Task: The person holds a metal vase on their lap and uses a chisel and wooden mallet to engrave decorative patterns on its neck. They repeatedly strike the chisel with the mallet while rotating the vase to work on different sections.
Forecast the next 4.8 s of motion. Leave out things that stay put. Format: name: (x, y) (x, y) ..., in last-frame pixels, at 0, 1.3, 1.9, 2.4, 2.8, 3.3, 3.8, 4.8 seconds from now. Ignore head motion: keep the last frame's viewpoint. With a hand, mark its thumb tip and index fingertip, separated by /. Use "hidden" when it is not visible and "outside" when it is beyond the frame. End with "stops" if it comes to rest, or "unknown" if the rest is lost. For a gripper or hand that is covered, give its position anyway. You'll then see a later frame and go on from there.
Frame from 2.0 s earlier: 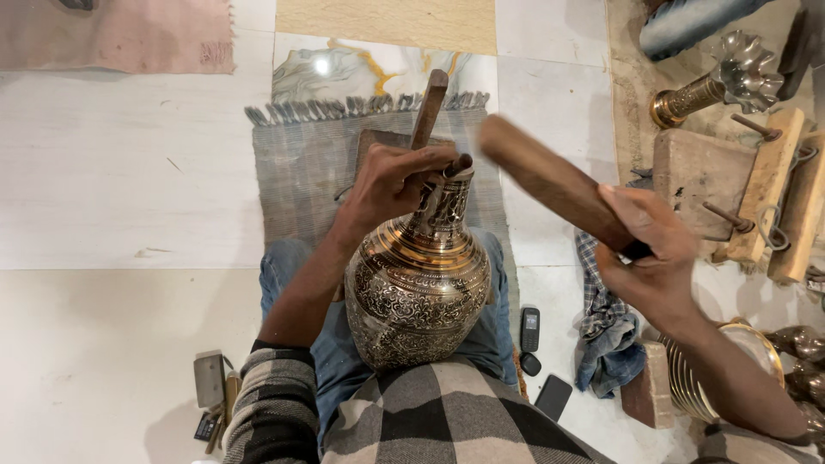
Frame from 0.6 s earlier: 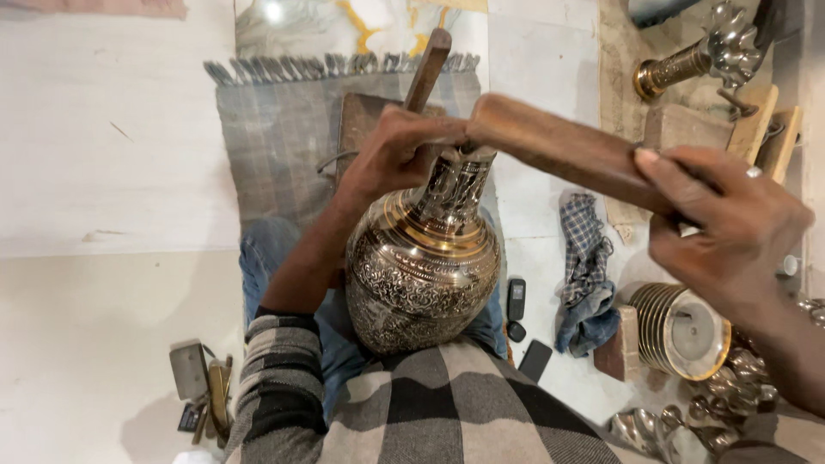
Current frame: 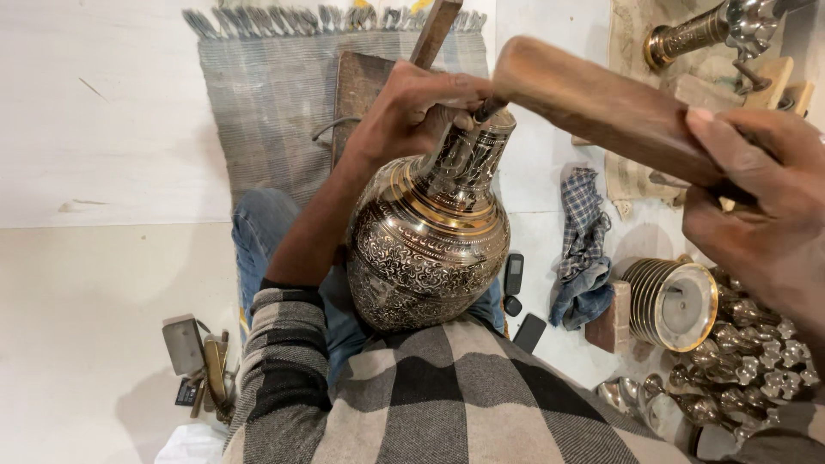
engraved metal vase: (429, 235) (429, 235) (426, 224) (423, 228) (423, 247) (405, 222) (397, 219) (429, 239)
small dark chisel: (482, 113) (379, 47) (377, 84) (375, 108) (331, 160) (296, 143) (427, 150) (447, 167)
wooden mallet stick: (632, 122) (700, 132) (465, 295) (481, 280) (499, 263) (478, 262) (480, 260) (586, 192)
left hand: (465, 96)/(489, 93) (398, 93)/(394, 71) (402, 120)/(409, 121) (400, 119)/(405, 116) (353, 173)/(345, 165) (318, 170)/(301, 166) (425, 177)/(431, 146) (424, 180)/(443, 159)
right hand: (696, 183)/(699, 111) (593, 184)/(617, 166) (455, 330)/(452, 317) (444, 324)/(447, 313) (451, 305)/(455, 293) (447, 285)/(448, 269) (444, 301)/(446, 297) (553, 214)/(567, 206)

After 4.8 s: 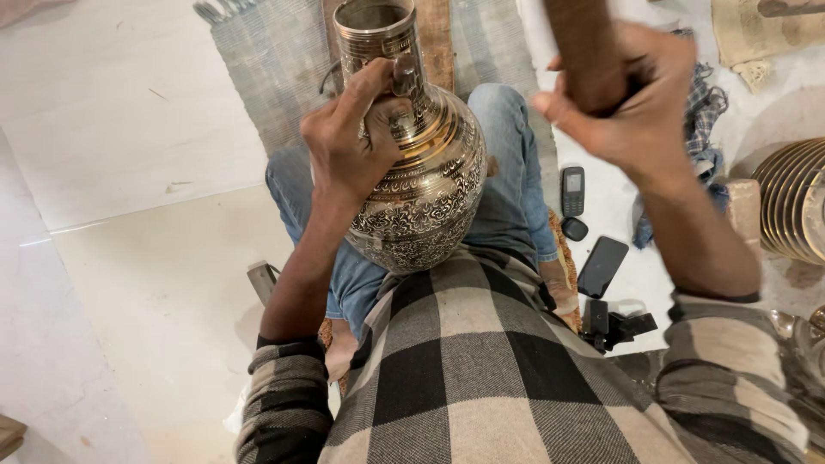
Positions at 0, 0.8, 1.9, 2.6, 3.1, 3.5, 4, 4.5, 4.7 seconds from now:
small dark chisel: (401, 72) (395, 73) (401, 74) (399, 80) (387, 48) (405, 78) (387, 74) stops
wooden mallet stick: (586, 52) (618, 21) (561, 26) (584, 47) (530, 109) (504, 77) (593, 33) (564, 36) (503, 37)
left hand: (385, 95)/(385, 64) (368, 100)/(383, 64) (367, 101)/(387, 71) (375, 87)/(391, 65) (385, 67)/(375, 29) (372, 94)/(390, 59) (373, 91)/(375, 61) (362, 106)/(376, 62) (360, 102)/(375, 63)
right hand: (545, 96)/(564, 79) (588, 73)/(603, 43) (579, 79)/(598, 43) (648, 68)/(663, 69) (509, 169)/(523, 157) (519, 126)/(535, 104) (571, 74)/(604, 59) (548, 90)/(573, 60) (546, 93)/(550, 39)

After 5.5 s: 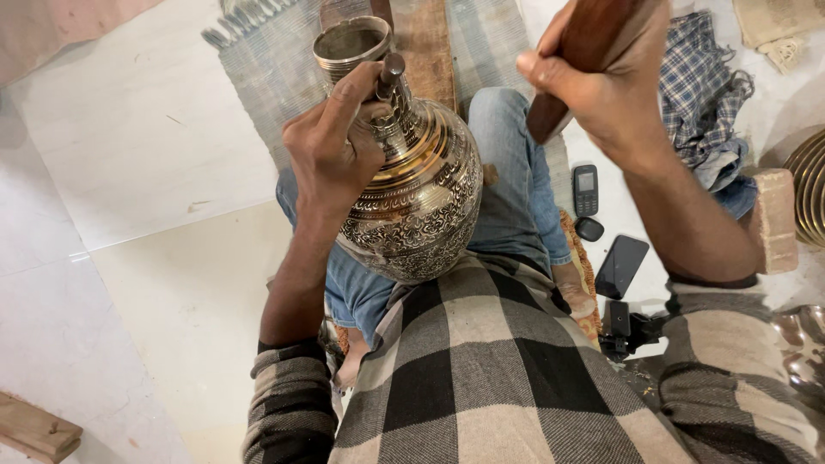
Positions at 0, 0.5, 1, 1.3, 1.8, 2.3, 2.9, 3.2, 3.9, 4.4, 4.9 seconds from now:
small dark chisel: (388, 77) (390, 75) (389, 80) (405, 87) (402, 83) (410, 82) (410, 86) (416, 81) (418, 82) (423, 82) (416, 82)
wooden mallet stick: (586, 52) (578, 44) (533, 32) (518, 74) (609, 40) (519, 67) (522, 82) (570, 62) (625, 56) (561, 100) (619, 53)
left hand: (351, 107)/(366, 61) (350, 107)/(372, 60) (353, 115)/(367, 67) (357, 111)/(386, 72) (361, 108)/(386, 61) (360, 114)/(393, 61) stops
right hand: (527, 58)/(543, 60) (557, 76)/(577, 58) (558, 88)/(577, 62) (543, 109)/(552, 95) (543, 84)/(560, 84) (555, 109)/(573, 101) (554, 123)/(569, 109) (543, 107)/(554, 110) (543, 109)/(557, 111) (534, 110)/(534, 106) (534, 95)/(542, 104)

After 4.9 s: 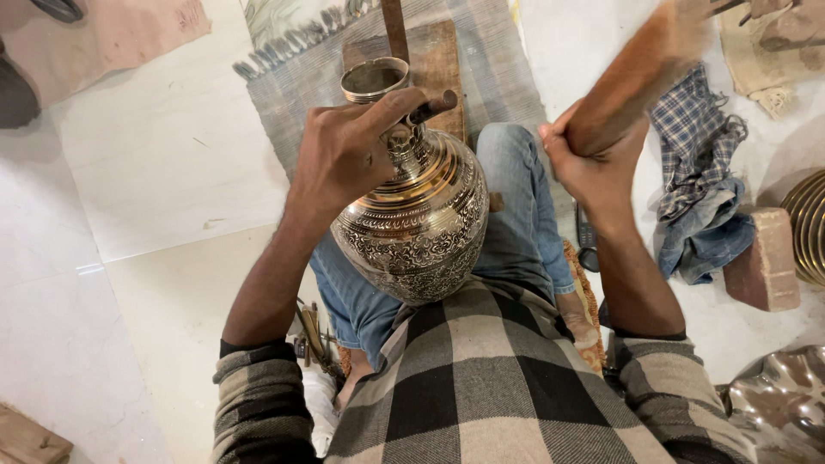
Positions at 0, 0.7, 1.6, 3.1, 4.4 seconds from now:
small dark chisel: (431, 110) (374, 107) hidden hidden hidden
wooden mallet stick: (625, 88) (532, 179) (330, 83) (378, 98) (337, 80)
left hand: (373, 130)/(413, 92) (376, 114)/(365, 87) (358, 132)/(349, 103) (359, 131)/(364, 111) (365, 123)/(370, 99)
right hand: (543, 125)/(551, 133) (506, 224)/(521, 216) (504, 108)/(506, 61) (494, 81)/(514, 56) (489, 78)/(504, 42)

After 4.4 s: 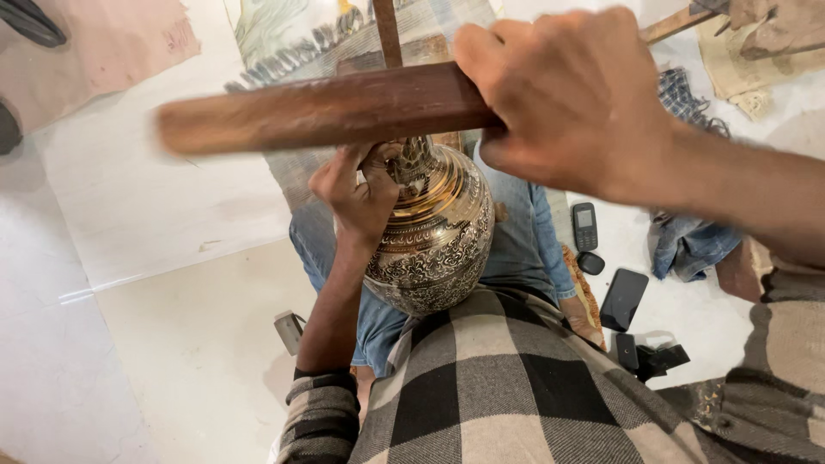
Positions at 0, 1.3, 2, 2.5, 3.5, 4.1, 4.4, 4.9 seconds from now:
small dark chisel: hidden (385, 128) (380, 121) (376, 115) hidden (312, 81) (405, 91) (413, 89)
wooden mallet stick: (355, 106) (322, 43) (384, 90) (350, 54) (313, 52) (551, 120) (548, 178) (502, 65)
left hand: (374, 143)/(381, 121) (373, 135)/(368, 105) (366, 138)/(369, 107) (378, 121)/(365, 95) (371, 138)/(370, 100) (348, 105)/(329, 74) (391, 108)/(390, 81) (393, 110)/(391, 81)
right hand: (496, 101)/(511, 69) (489, 104)/(486, 62) (519, 103)/(512, 46) (508, 113)/(508, 81) (500, 93)/(520, 70) (512, 186)/(523, 177) (521, 231)/(533, 223) (522, 138)/(549, 107)

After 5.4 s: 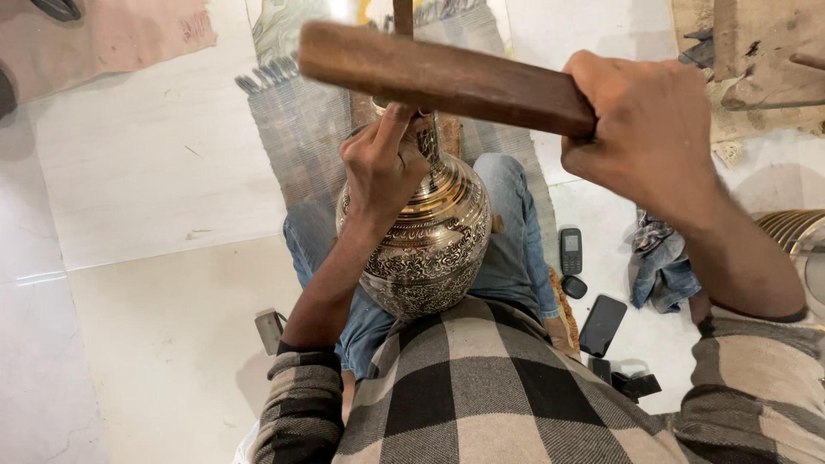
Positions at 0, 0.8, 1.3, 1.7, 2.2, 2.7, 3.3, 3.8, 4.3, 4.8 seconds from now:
small dark chisel: (423, 113) (430, 93) (434, 93) (437, 94) (444, 92) (447, 94) (445, 101) (448, 106) (455, 72) (450, 89)
wooden mallet stick: (470, 84) (483, 50) (483, 48) (501, 59) (556, 76) (531, 82) (523, 86) (519, 100) (542, 154) (524, 140)
left hand: (400, 132)/(410, 80) (400, 124)/(415, 81) (398, 126)/(417, 80) (400, 123)/(420, 80) (399, 115)/(430, 78) (409, 110)/(435, 81) (415, 107)/(439, 87) (417, 108)/(444, 84) (414, 100)/(436, 67) (406, 105)/(439, 75)
right hand: (576, 127)/(583, 101) (549, 129)/(566, 100) (550, 125)/(561, 96) (558, 124)/(577, 108) (558, 126)/(576, 110) (556, 132)/(575, 128) (556, 143)/(571, 140) (571, 172)/(579, 159) (523, 220)/(531, 203) (544, 208)/(560, 152)

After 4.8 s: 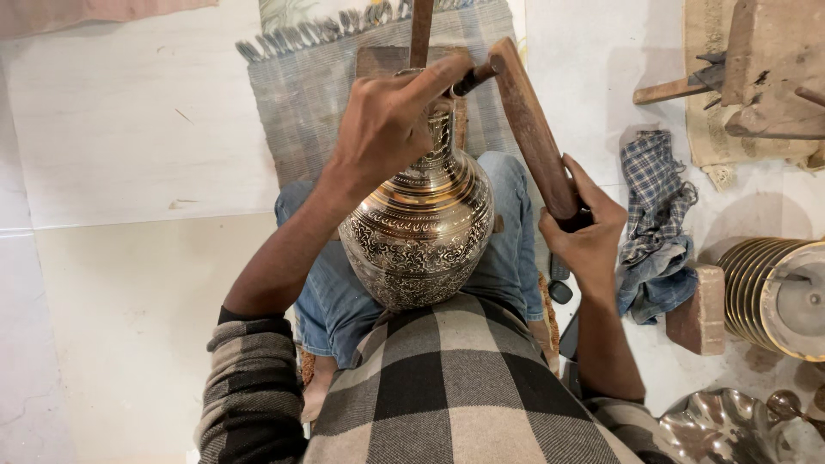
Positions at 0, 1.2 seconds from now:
wooden mallet stick: (535, 142) (541, 79)
right hand: (547, 212)/(570, 158) (599, 153)/(597, 81)

